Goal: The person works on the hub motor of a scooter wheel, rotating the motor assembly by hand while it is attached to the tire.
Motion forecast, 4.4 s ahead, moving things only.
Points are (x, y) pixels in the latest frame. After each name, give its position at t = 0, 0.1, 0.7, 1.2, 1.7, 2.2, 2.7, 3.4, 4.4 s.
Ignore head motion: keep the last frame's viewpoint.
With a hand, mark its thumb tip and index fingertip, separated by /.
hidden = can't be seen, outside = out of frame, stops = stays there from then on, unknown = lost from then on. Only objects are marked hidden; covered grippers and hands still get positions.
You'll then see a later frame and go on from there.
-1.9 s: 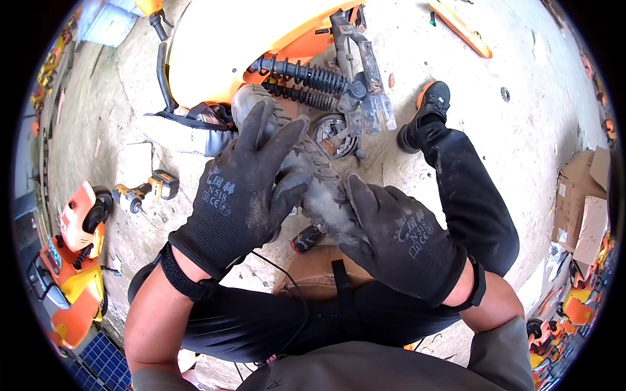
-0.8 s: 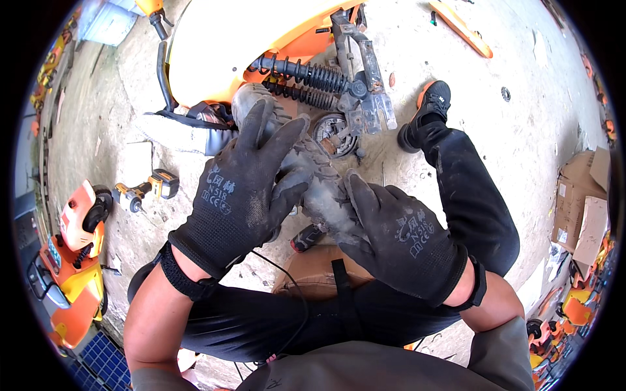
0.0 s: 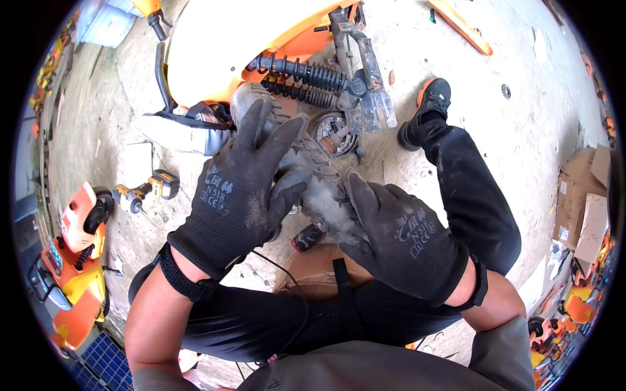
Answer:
right hand: (345, 234)/(354, 174) (344, 234)/(354, 174) (345, 235)/(353, 175) (346, 234)/(352, 177) (346, 234)/(354, 176) (353, 234)/(343, 186) (351, 234)/(349, 185) (345, 232)/(354, 175) (344, 232)/(356, 178)

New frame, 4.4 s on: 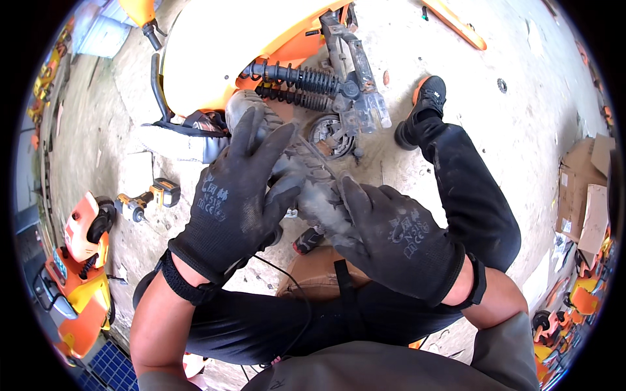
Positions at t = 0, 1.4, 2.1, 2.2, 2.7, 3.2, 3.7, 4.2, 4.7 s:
scooter wheel with black tire and hub motor: (303, 170) (303, 169) (302, 173) (302, 180) (309, 193) (320, 185) (319, 184) (315, 182) (313, 183)
left hand: (288, 185)/(287, 127) (285, 187)/(283, 128) (286, 183)/(288, 124) (289, 178)/(289, 124) (284, 173)/(287, 123) (279, 167)/(277, 121) (278, 166)/(275, 121) (274, 163)/(267, 118) (274, 164)/(265, 119)
right hand: (340, 235)/(350, 181) (343, 239)/(352, 182) (346, 230)/(352, 175) (351, 221)/(361, 166) (411, 146)/(415, 121) (418, 148)/(437, 145) (423, 148)/(440, 147) (407, 153)/(415, 127) (425, 151)/(435, 128)

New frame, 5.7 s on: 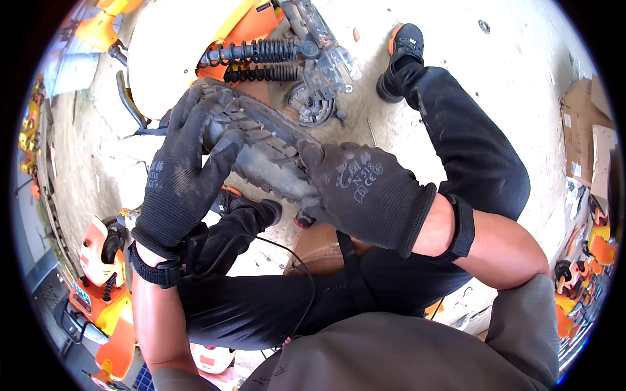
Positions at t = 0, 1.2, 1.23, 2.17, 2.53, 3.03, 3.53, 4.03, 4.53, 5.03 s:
scooter wheel with black tire and hub motor: (266, 145) (260, 145) (260, 145) (261, 151) (264, 162) (266, 158) (265, 160) (270, 144) (267, 133) (265, 130)
left hand: (234, 144)/(220, 97) (230, 142)/(214, 97) (230, 142)/(214, 97) (229, 142)/(215, 99) (234, 139)/(216, 92) (236, 143)/(220, 95) (234, 140)/(219, 90) (229, 135)/(205, 83) (238, 142)/(214, 89) (239, 142)/(214, 86)
right hand: (312, 201)/(315, 149) (326, 184)/(313, 151) (326, 184)/(313, 151) (321, 196)/(320, 163) (325, 171)/(314, 121) (321, 182)/(314, 131) (325, 195)/(309, 137) (341, 180)/(324, 123) (355, 164)/(337, 102) (345, 161)/(336, 93)

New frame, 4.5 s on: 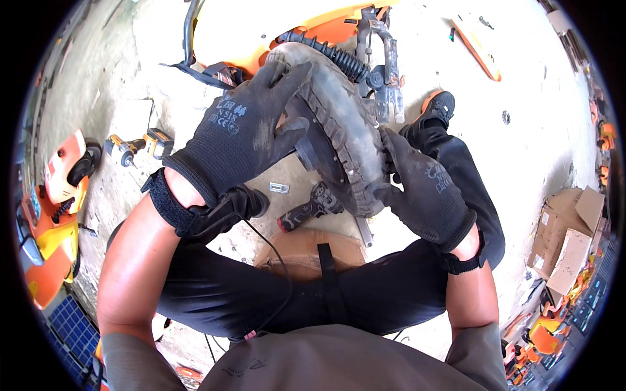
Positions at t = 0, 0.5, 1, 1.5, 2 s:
scooter wheel with black tire and hub motor: (328, 132) (328, 129) (340, 121) (350, 127) (364, 130)
right hand: (383, 191)/(389, 135) (378, 185)/(393, 128) (385, 167)/(407, 124) (407, 143)/(428, 109) (567, 185)/(564, 161)

